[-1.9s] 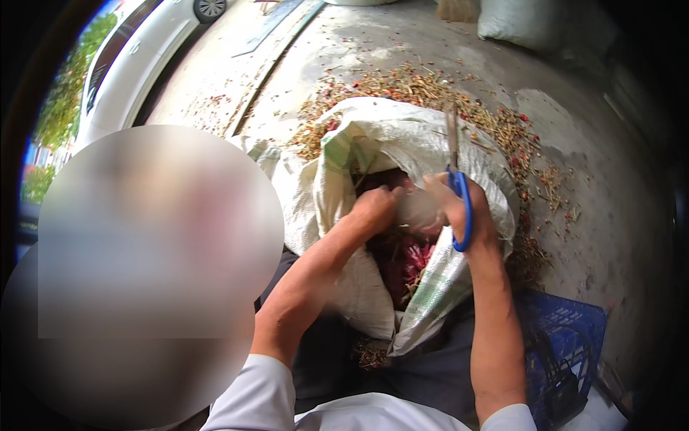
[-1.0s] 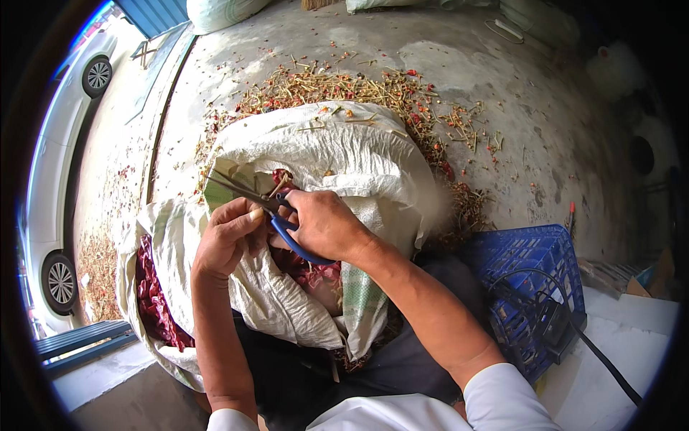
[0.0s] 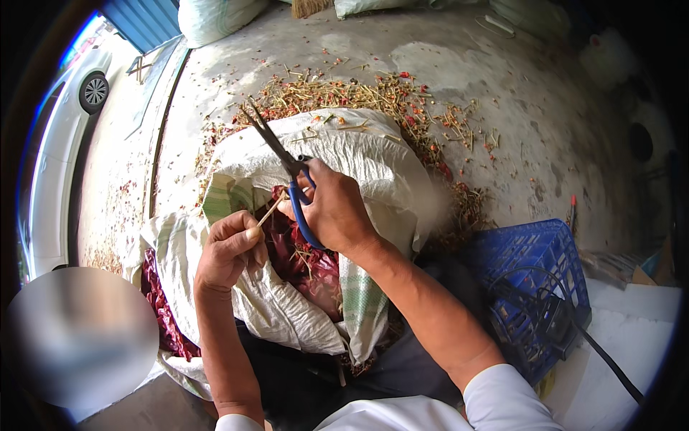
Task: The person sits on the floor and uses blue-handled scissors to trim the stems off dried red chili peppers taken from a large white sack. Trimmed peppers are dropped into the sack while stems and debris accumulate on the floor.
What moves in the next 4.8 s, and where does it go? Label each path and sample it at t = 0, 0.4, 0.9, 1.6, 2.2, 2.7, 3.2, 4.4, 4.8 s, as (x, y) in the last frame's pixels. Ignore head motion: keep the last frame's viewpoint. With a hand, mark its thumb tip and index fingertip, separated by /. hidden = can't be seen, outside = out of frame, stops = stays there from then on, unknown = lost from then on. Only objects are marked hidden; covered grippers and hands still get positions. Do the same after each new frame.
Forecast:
blue-handled scissors: (294, 179) (307, 172) (288, 201) (282, 214) (267, 233) (366, 142) (348, 149) (287, 203) (279, 211)
dried red chili with long stem: (289, 198) (273, 194) (228, 189) (225, 194) (218, 188) (228, 199) hidden hidden hidden
small bunch of dried red chilies: hidden hidden hidden hidden hidden hidden (274, 228) (221, 206) (208, 199)
left hand: (248, 223)/(254, 235) (266, 206)/(267, 191) (221, 196)/(226, 183) (225, 193)/(231, 189) (214, 193)/(218, 185) (222, 205)/(228, 191) (285, 242)/(273, 238) (230, 227)/(219, 221) (218, 208)/(217, 189)
right hand: (288, 198)/(303, 184) (280, 199)/(291, 199) (269, 221)/(305, 216) (281, 232)/(309, 219) (259, 243)/(280, 270) (378, 116)/(332, 144) (338, 127)/(313, 159) (268, 225)/(303, 221) (265, 239)/(301, 226)

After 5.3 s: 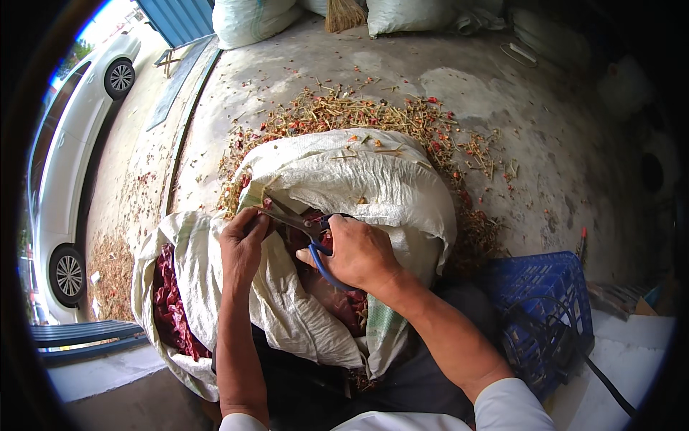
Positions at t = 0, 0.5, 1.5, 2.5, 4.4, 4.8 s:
blue-handled scissors: (312, 234) (311, 237) (307, 240) (308, 234) (318, 236) (393, 176)
small bunch of dried red chilies: (258, 219) (261, 218) (263, 204) (268, 195) (273, 223) (164, 301)
left hand: (263, 215)/(267, 208) (261, 206)/(270, 208) (259, 198)/(264, 200) (269, 199)/(273, 186) (284, 213)/(284, 221) (169, 290)/(166, 287)
right hand: (306, 254)/(339, 238) (300, 252)/(332, 248) (289, 255)/(321, 269) (291, 249)/(322, 260) (304, 228)/(325, 245) (388, 155)/(370, 178)

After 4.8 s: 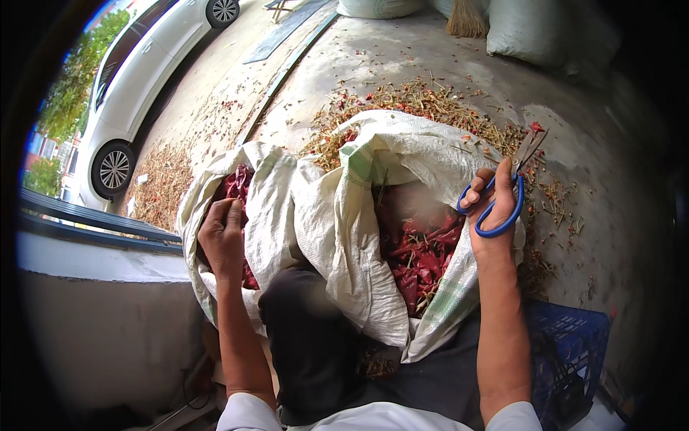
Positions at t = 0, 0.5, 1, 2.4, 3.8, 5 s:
blue-handled scissors: (508, 181) (511, 186) (486, 174) (406, 194) (418, 214) (419, 214)
dried red chili pepper: hidden hidden (395, 201) (395, 180) (374, 170) (358, 165)
left hand: (245, 202)/(241, 199) (394, 228)/(402, 201) (388, 208)/(386, 197) (403, 181)/(405, 168) (400, 169)/(406, 166) (378, 159)/(382, 157)
right hand: (512, 161)/(487, 174) (523, 160)/(489, 175) (468, 170)/(480, 198) (409, 208)/(423, 203) (414, 215)/(432, 228) (412, 233)/(440, 228)

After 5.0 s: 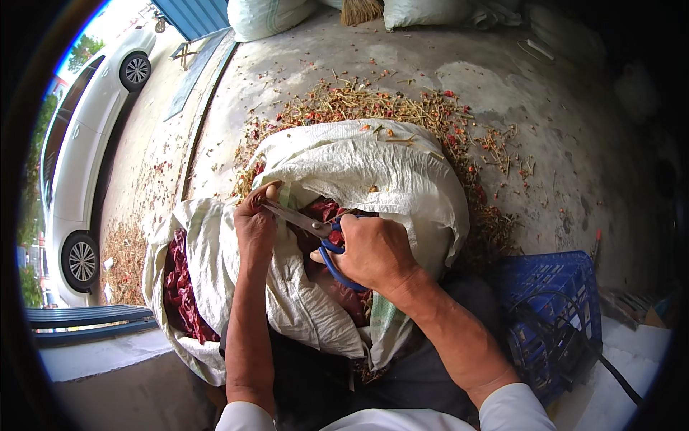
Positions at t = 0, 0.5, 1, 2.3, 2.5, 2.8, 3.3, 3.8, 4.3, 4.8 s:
blue-handled scissors: (322, 232) (324, 232) (330, 231) (343, 184) (328, 194) (352, 176) (362, 177) (352, 184) (365, 187) (334, 224)
dried red chili pepper: (258, 203) (262, 205) (277, 203) (272, 206) (272, 204) (278, 202) hidden hidden hidden hidden
broad dried red chili: hidden hidden hidden hidden hidden hidden hidden (316, 224) (350, 208) hidden
left hand: (274, 189)/(279, 185) (277, 193)/(280, 187) (288, 190)/(292, 187) (293, 200)/(294, 188) (290, 195)/(294, 184) (288, 199)/(289, 197) (299, 217)/(298, 206) (296, 222)/(297, 214) (314, 203)/(304, 202) (325, 198)/(341, 211)
right hand: (320, 253)/(350, 237) (321, 255)/(351, 239) (321, 253)/(356, 240) (317, 191)/(353, 199) (311, 218)/(353, 206) (328, 195)/(370, 190) (364, 196)/(389, 181) (346, 206)/(370, 195) (354, 209)/(367, 196) (350, 228)/(349, 217)

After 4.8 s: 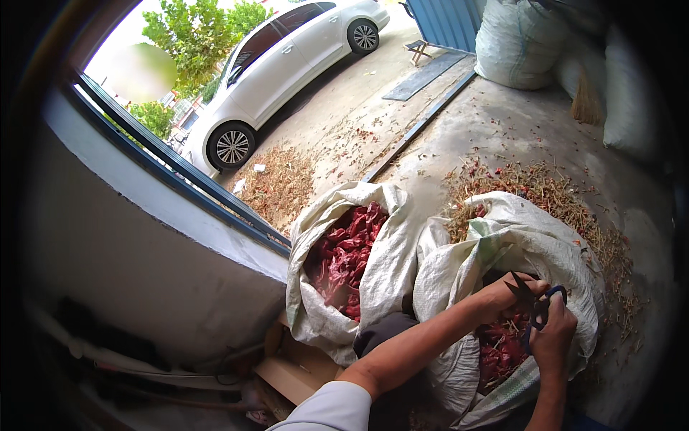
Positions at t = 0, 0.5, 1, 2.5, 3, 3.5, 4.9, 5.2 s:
blue-handled scissors: (535, 304) (533, 293) (544, 292) (531, 296) (536, 297) (578, 290) (530, 290) (533, 296)
handful of dark red chilies: hidden (508, 269) (503, 258) (512, 260) (519, 256) (496, 264) (498, 271) (507, 268)
left hand: (545, 282)/(543, 297) (520, 251)/(525, 250) (510, 247)/(515, 239) (519, 255)/(518, 251) (525, 254)/(520, 252) (503, 258)/(507, 244) (512, 253)/(512, 256) (518, 252)/(518, 255)
right hand: (541, 314)/(549, 307) (531, 309)/(550, 303) (528, 308)/(557, 304) (516, 304)/(521, 323) (534, 302)/(523, 324) (576, 285)/(560, 304) (516, 306)/(540, 305) (521, 300)/(530, 316)

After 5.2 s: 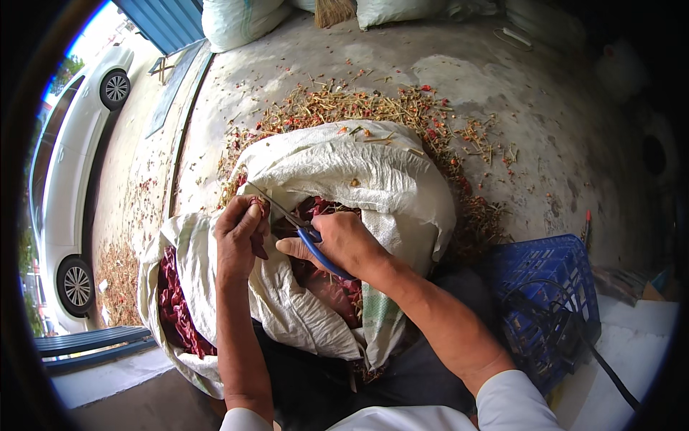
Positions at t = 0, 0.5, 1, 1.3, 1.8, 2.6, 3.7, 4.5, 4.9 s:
blue-handled scissors: (300, 228) (301, 218) (302, 227) (303, 219) (306, 231) (307, 233) (361, 192) (335, 215) (332, 206)
handful of dark red chilies: (258, 226) (255, 229) (256, 236) (257, 235) (256, 239) (263, 233) hidden (291, 236) (280, 246)
left hand: (256, 205)/(261, 206) (249, 203)/(257, 200) (253, 213)/(261, 216) (260, 214)/(268, 208) (261, 221)/(268, 223) (265, 216)/(273, 216) (297, 228)/(295, 214) (311, 232)/(314, 221) (299, 216)/(299, 209)
right hand: (282, 247)/(322, 242) (290, 246)/(333, 222) (294, 256)/(328, 220) (292, 251)/(333, 219) (295, 261)/(333, 226) (291, 252)/(334, 235) (369, 206)/(388, 198) (314, 231)/(334, 217) (320, 223)/(331, 202)

